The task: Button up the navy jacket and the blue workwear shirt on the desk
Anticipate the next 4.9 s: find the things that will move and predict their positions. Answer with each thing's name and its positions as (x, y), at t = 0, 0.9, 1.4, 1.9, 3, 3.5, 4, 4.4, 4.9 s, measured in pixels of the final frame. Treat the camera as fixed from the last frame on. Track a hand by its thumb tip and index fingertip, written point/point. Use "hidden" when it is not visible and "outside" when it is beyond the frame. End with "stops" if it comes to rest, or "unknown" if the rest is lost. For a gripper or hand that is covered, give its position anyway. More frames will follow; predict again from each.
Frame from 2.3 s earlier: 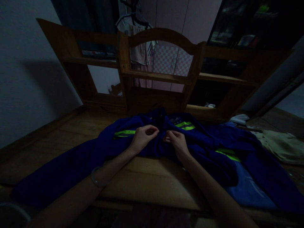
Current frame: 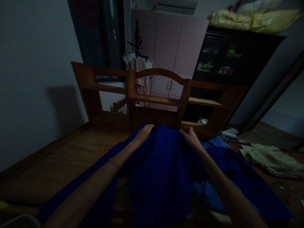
navy jacket with neon stripes: (161, 165) (171, 159) (169, 162) (167, 163) stops
left hand: (154, 130)/(157, 126) (169, 141)/(167, 137) (167, 144)/(167, 144) (169, 149)/(170, 147) (167, 146)/(167, 143) (168, 145)/(168, 144) (168, 146)/(167, 145) (167, 146)/(168, 146) (169, 146)/(167, 143)
right hand: (181, 129)/(183, 127) (211, 159)/(202, 156) (169, 145)/(167, 140) (172, 149)/(171, 147) (172, 147)/(171, 147) (170, 147)/(171, 147) (169, 148)/(168, 148) (169, 149)/(168, 147) (173, 143)/(171, 141)

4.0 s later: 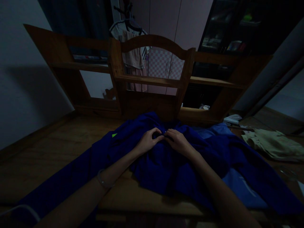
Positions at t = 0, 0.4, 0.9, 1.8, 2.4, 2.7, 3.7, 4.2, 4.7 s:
left hand: (164, 136)/(163, 134) (162, 135)/(163, 136) (164, 136)/(162, 132) (161, 140)/(164, 136) (162, 141)/(162, 138) (162, 142)/(161, 139) (163, 142)/(163, 140) (161, 135)/(160, 134) (161, 136)/(161, 134)
right hand: (165, 138)/(164, 138) (164, 138)/(163, 136) (169, 132)/(168, 130) (166, 138)/(162, 132) (164, 138)/(163, 136) (164, 142)/(164, 139) (165, 139)/(165, 140) (166, 137)/(165, 134) (165, 137)/(165, 133)

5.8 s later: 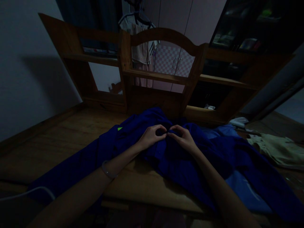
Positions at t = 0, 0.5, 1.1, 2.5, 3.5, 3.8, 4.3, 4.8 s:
left hand: (167, 135)/(168, 132) (167, 135)/(167, 132) (172, 140)/(172, 136) (165, 139)/(169, 136) (170, 135)/(168, 133) (169, 135)/(167, 133) (169, 135)/(168, 132) (167, 137)/(166, 135)
right hand: (170, 133)/(169, 131) (171, 132)/(171, 130) (190, 124)/(194, 114) (169, 139)/(170, 139) (173, 134)/(172, 133) (172, 135)/(171, 134) (172, 135)/(172, 134) (171, 138)/(171, 134)

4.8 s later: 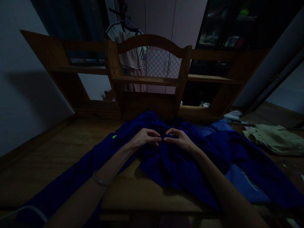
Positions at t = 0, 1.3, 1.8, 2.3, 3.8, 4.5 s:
navy jacket with neon stripes: (161, 153) (161, 153) (161, 153) (161, 154) (163, 154) (155, 152)
left hand: (162, 140)/(161, 138) (163, 135)/(164, 134) (163, 135)/(163, 135) (164, 138)/(164, 137) (159, 137)/(160, 137) (136, 143)/(139, 144)
right hand: (165, 140)/(166, 136) (166, 138)/(167, 136) (167, 139)/(166, 134) (166, 141)/(166, 136) (193, 121)/(185, 131) (174, 136)/(174, 119)

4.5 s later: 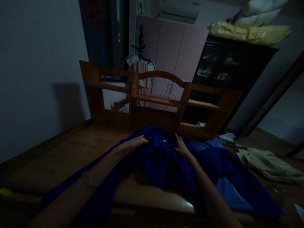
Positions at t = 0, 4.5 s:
navy jacket with neon stripes: (159, 158) (97, 133)
left hand: (149, 147)/(151, 148) (129, 146)/(121, 135)
right hand: (175, 148)/(176, 133) (223, 173)/(220, 162)

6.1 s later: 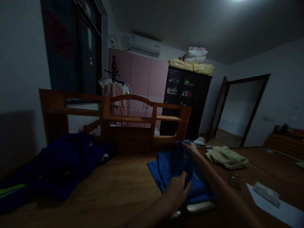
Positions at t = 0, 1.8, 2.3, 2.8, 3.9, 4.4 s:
blue workwear shirt: (178, 174) (140, 179) (143, 175) (145, 170) (144, 167) (143, 168)
left hand: (190, 183)/(190, 179) (110, 151)/(106, 154) (146, 171)/(138, 179) (150, 164)/(150, 162) (146, 172)/(144, 172) (147, 172)/(145, 169)
right hand: (181, 139)/(182, 142) (172, 158)/(175, 157) unknown

